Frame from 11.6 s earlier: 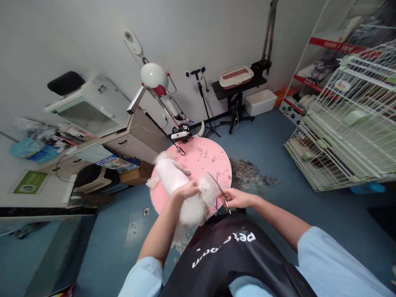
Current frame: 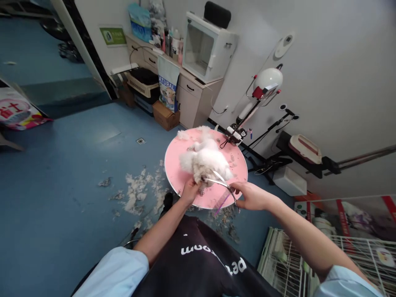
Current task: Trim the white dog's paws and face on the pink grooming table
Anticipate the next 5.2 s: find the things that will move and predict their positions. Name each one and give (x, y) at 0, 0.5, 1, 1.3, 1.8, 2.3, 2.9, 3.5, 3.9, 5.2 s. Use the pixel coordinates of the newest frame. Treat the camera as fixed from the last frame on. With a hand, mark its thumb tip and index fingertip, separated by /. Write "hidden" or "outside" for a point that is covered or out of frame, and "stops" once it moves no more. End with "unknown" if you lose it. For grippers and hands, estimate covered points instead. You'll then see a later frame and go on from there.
curved steel grooming scissors: (228, 187) (228, 183) (230, 182) (236, 188) (229, 190) (233, 185) (223, 175) (235, 179) hidden hidden
small white dog: (207, 161) (207, 160) (208, 160) (209, 159) (210, 159) (209, 159) (204, 154) (207, 153) (212, 151) (215, 152)
right hand: (238, 198)/(231, 193) (239, 193)/(231, 188) (240, 189)/(235, 190) (240, 201)/(235, 197) (238, 202)/(233, 199) (244, 196)/(238, 195) (240, 187)/(235, 186) (222, 181)/(223, 183) unknown

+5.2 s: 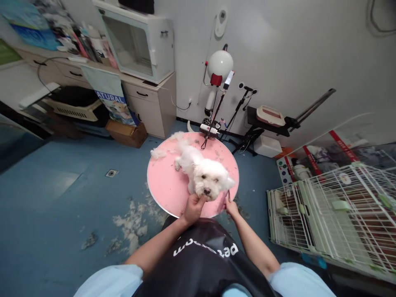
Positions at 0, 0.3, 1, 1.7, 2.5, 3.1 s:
curved steel grooming scissors: hidden (248, 198) (238, 210) (234, 199) (231, 185) (237, 184)

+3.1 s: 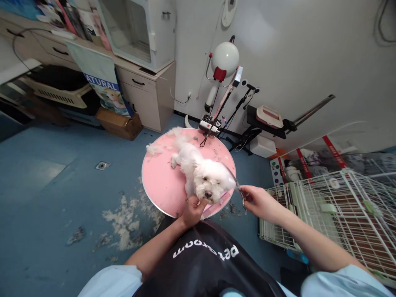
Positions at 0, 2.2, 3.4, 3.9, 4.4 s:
curved steel grooming scissors: (239, 190) (237, 189) hidden (248, 194) (245, 197)
purple grooming comb: (214, 206) (233, 198) hidden (216, 197) (216, 197)
left hand: (208, 198)/(211, 201) (208, 191)/(208, 202) (209, 194)/(211, 196) (212, 194)/(212, 191) (213, 197)/(215, 195)
right hand: (248, 203)/(237, 196) (228, 186)/(224, 193) unknown

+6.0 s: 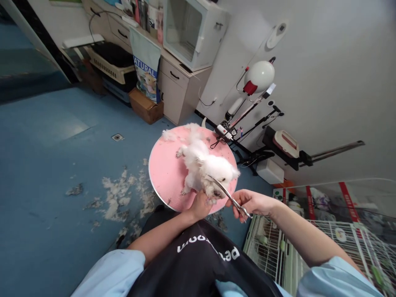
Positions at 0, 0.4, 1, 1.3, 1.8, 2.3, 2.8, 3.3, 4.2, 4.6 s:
curved steel grooming scissors: (232, 200) (234, 199) (242, 208) (241, 207) (245, 211) (235, 203) (231, 207) (232, 200) (230, 200) (228, 202)
small white dog: (206, 167) (206, 167) (210, 169) (212, 170) (213, 168) (211, 169) (213, 173) (210, 171) (209, 169) (205, 168)
left hand: (216, 199)/(223, 195) (216, 200)/(223, 196) (216, 203)/(220, 202) (218, 205)/(221, 204) (207, 194)/(208, 197) (204, 194)/(203, 197) (204, 194)/(205, 198) (196, 189)/(197, 190) (197, 190)/(199, 189) (195, 191)/(195, 185)
right hand: (242, 216)/(228, 208) (246, 212)/(231, 207) (255, 228)/(237, 219) (254, 226)/(237, 216) (261, 231)/(239, 221) (248, 221)/(229, 212) (247, 223)/(226, 215) (248, 213)/(226, 209) (244, 216)/(223, 209) (214, 207)/(219, 211)

